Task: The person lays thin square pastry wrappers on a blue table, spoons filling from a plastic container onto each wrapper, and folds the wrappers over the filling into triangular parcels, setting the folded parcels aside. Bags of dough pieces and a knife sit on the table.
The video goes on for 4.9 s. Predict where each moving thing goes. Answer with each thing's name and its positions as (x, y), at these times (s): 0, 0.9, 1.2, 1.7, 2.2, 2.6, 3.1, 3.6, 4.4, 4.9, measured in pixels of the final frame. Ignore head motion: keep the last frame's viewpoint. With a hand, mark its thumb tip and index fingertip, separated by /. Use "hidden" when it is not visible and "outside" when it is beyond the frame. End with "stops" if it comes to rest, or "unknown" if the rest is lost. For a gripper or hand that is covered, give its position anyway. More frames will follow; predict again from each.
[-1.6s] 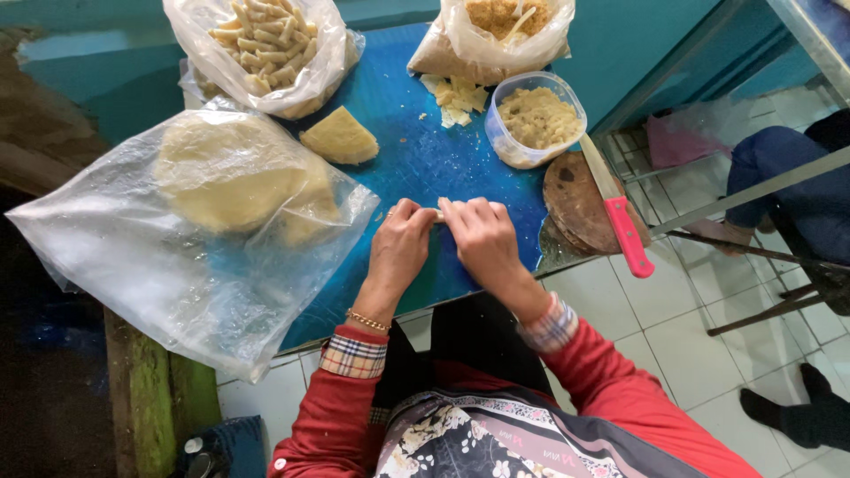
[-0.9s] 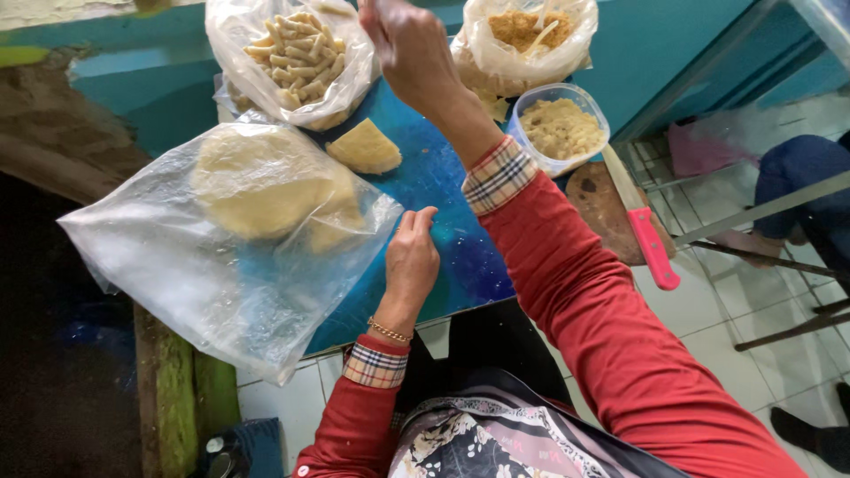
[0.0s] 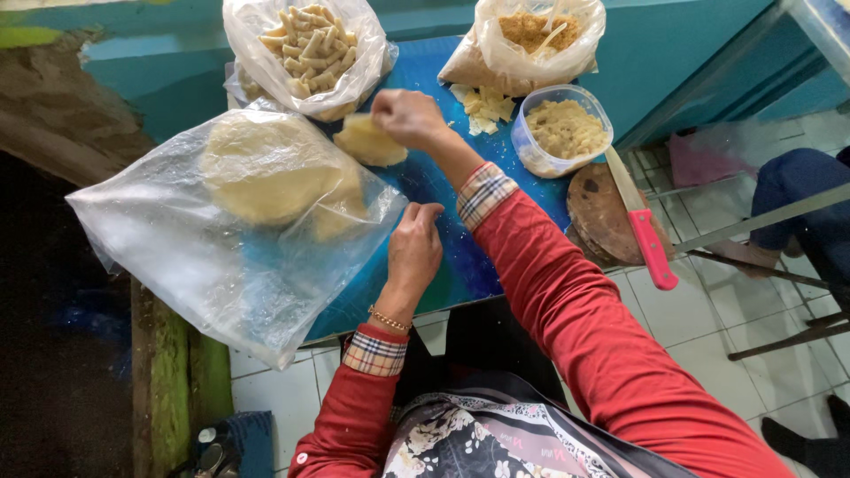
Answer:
thin pale pastry wrapper: (364, 135) (438, 152) (441, 201) (449, 219) (448, 213) (444, 210) (442, 215) (445, 211) (452, 226) (425, 208)
left hand: (431, 221)/(439, 209) (429, 208)/(434, 203) (431, 205)/(447, 195) (437, 214)/(446, 213) (438, 212)/(447, 211) (434, 210)/(445, 212) (441, 215)/(447, 215) (440, 214)/(445, 216) (443, 221)/(449, 219) (415, 205)/(421, 204)
right hand: (377, 118)/(377, 115) (464, 121)/(441, 133) (451, 217)/(455, 207) (458, 216)/(459, 206) (460, 219)/(457, 205) (456, 222)/(455, 212) (453, 226)/(457, 218) (452, 231)/(458, 216) (471, 214)/(462, 214) (538, 162)/(526, 156)

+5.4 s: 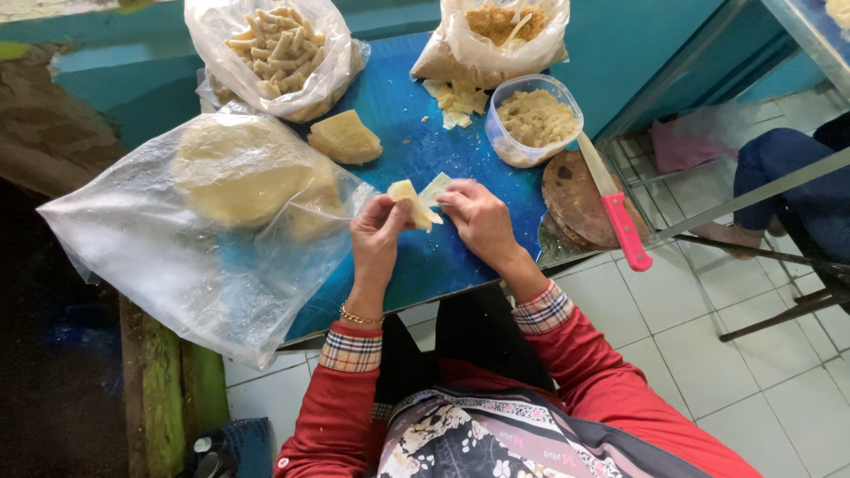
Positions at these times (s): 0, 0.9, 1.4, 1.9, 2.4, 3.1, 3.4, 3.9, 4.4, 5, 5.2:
thin pale pastry wrapper: hidden (492, 187) (447, 207) stops
thin pale pastry wrapper: (413, 204) (408, 209) (410, 212) (426, 222) (407, 216) (450, 237) stops
left hand: (404, 202)/(407, 202) (399, 204)/(398, 200) (411, 208)/(406, 204) (424, 212)/(420, 218) (401, 202)/(401, 204) (443, 232)/(426, 239) (444, 249)/(432, 254) (439, 263)/(426, 239) (435, 257)/(431, 247) stops
right hand: (445, 208)/(440, 197) (501, 175)/(493, 170) (441, 228)/(444, 213) (455, 217)/(450, 209) (441, 241)/(442, 226) (468, 235)/(469, 227) (464, 238)/(466, 232) (502, 184)/(525, 148) (530, 163)/(528, 154) (522, 168)/(531, 150) (519, 159)/(534, 140)

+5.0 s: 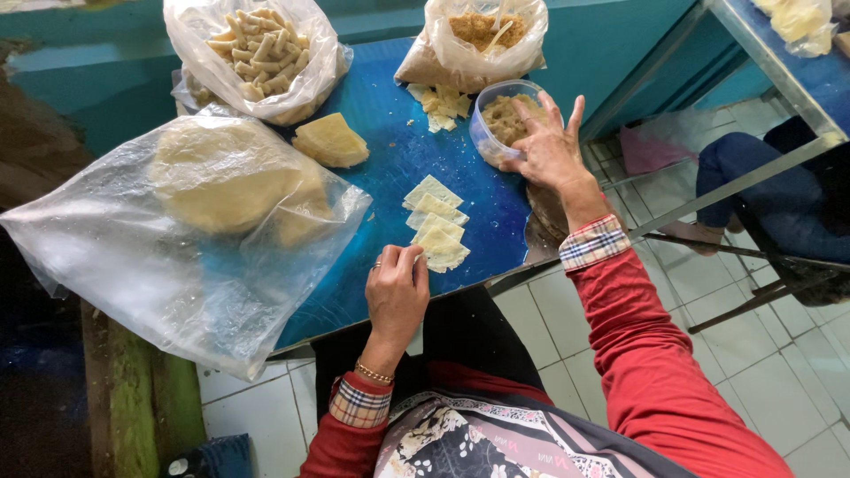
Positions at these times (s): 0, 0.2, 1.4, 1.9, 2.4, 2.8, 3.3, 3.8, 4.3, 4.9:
small pale plastic spoon: (498, 37) (498, 37) (498, 37) (498, 37) (498, 37) (498, 37) (504, 31) (508, 27) (476, 178) (460, 240)
left hand: (424, 258)/(420, 251) (424, 257)/(420, 251) (434, 275)/(438, 255) (434, 275)/(438, 255) (435, 271)/(436, 255) (435, 274)/(436, 256) (433, 277)/(437, 261) (432, 267)/(431, 258) (420, 276)/(423, 263) (428, 267)/(438, 248)
right hand: (504, 171)/(512, 154) (501, 162)/(515, 144) (477, 249)/(434, 240) (475, 211)/(429, 201) (477, 154)/(450, 135) (528, 188)/(520, 164) (479, 43)/(487, 41) (527, 22)/(529, 31) (505, 170)/(500, 179) (476, 232)/(479, 230)

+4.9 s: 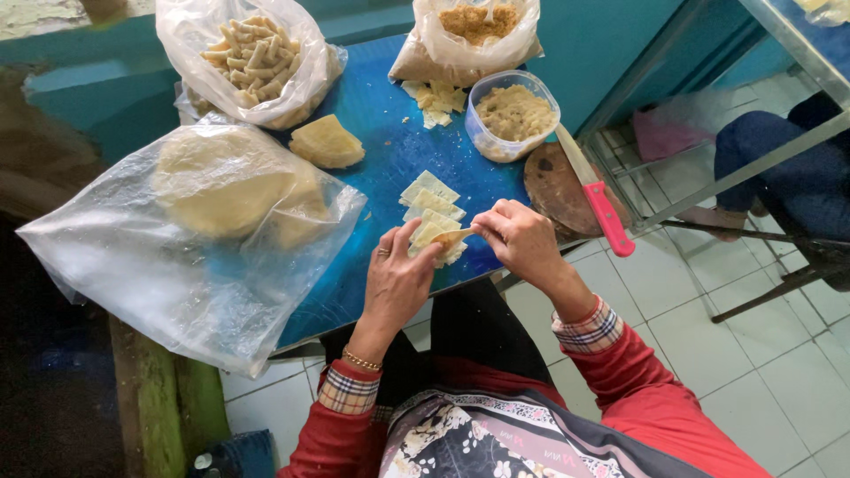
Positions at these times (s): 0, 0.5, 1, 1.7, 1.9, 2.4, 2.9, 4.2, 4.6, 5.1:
small pale plastic spoon: (457, 235) (487, 184) (492, 44) (475, 29) stops
left hand: (430, 263)/(439, 244) (434, 275)/(435, 251) (416, 263)/(419, 250) (417, 256)/(411, 255) (425, 256)/(418, 255) (430, 267)/(431, 259) (426, 244)/(423, 243) (424, 237)/(421, 235) (427, 235)/(421, 236) (423, 241)/(420, 232)
right hand: (476, 226)/(479, 224) (516, 175)/(511, 182) (508, 34)/(504, 29) (457, 246)/(464, 243) (454, 250)/(458, 241) (446, 272)/(443, 246) (436, 248)/(438, 241) (433, 242)/(439, 238) (436, 237)/(439, 230) (432, 231)/(438, 228)

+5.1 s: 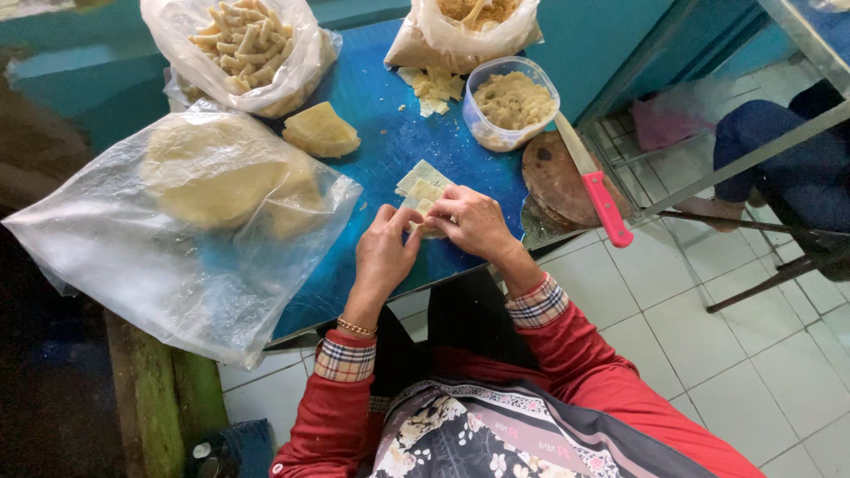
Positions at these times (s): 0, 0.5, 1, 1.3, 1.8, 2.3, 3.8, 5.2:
thin pale pastry wrapper: (424, 222) (423, 217) (422, 214) (400, 121) hidden hidden hidden hidden
small pale plastic spoon: (474, 13) (474, 13) (474, 13) (474, 13) hidden hidden (488, 99) (464, 189)
left hand: (420, 231)/(417, 223) (420, 226)/(415, 215) (420, 229)/(412, 210) (421, 230)/(418, 225) (421, 234)/(419, 230) (417, 234)/(413, 235) (403, 221)/(400, 213) (410, 230)/(413, 221)
right hand: (429, 221)/(435, 218) (431, 223)/(433, 216) (435, 225)/(433, 207) (411, 121)/(401, 98) (479, 19)/(473, 13) (468, 24)/(474, 20) (519, 87)/(510, 93) (492, 172)/(487, 173)

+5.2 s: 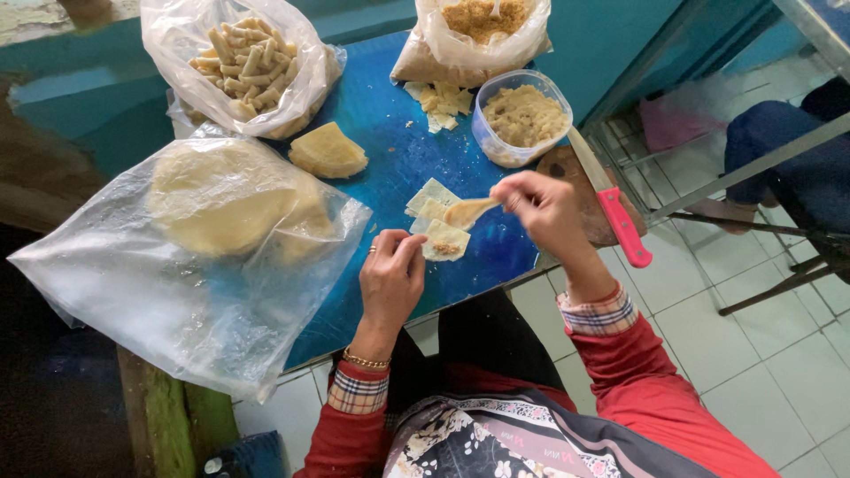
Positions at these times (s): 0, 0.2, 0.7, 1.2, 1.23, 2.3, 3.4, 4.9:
thin pale pastry wrapper: (445, 242) (445, 242) (445, 242) (441, 241) (442, 241) (440, 241) (447, 247) (453, 259)
small pale plastic spoon: (474, 208) (502, 103) hidden hidden hidden hidden hidden hidden
left hand: (419, 248)/(422, 240) (420, 251)/(424, 241) (429, 252)/(418, 250) (421, 247)/(411, 248) (422, 248)/(411, 247) (420, 244)/(414, 244) (444, 257)/(431, 243) (451, 270)/(449, 267)
right hand: (502, 188)/(498, 190) (542, 94)/(531, 99) (479, 14)/outside (458, 242)/(465, 233) (458, 242)/(465, 232) (457, 242)/(456, 231) (455, 259)/(456, 248) (459, 265)/(461, 260)

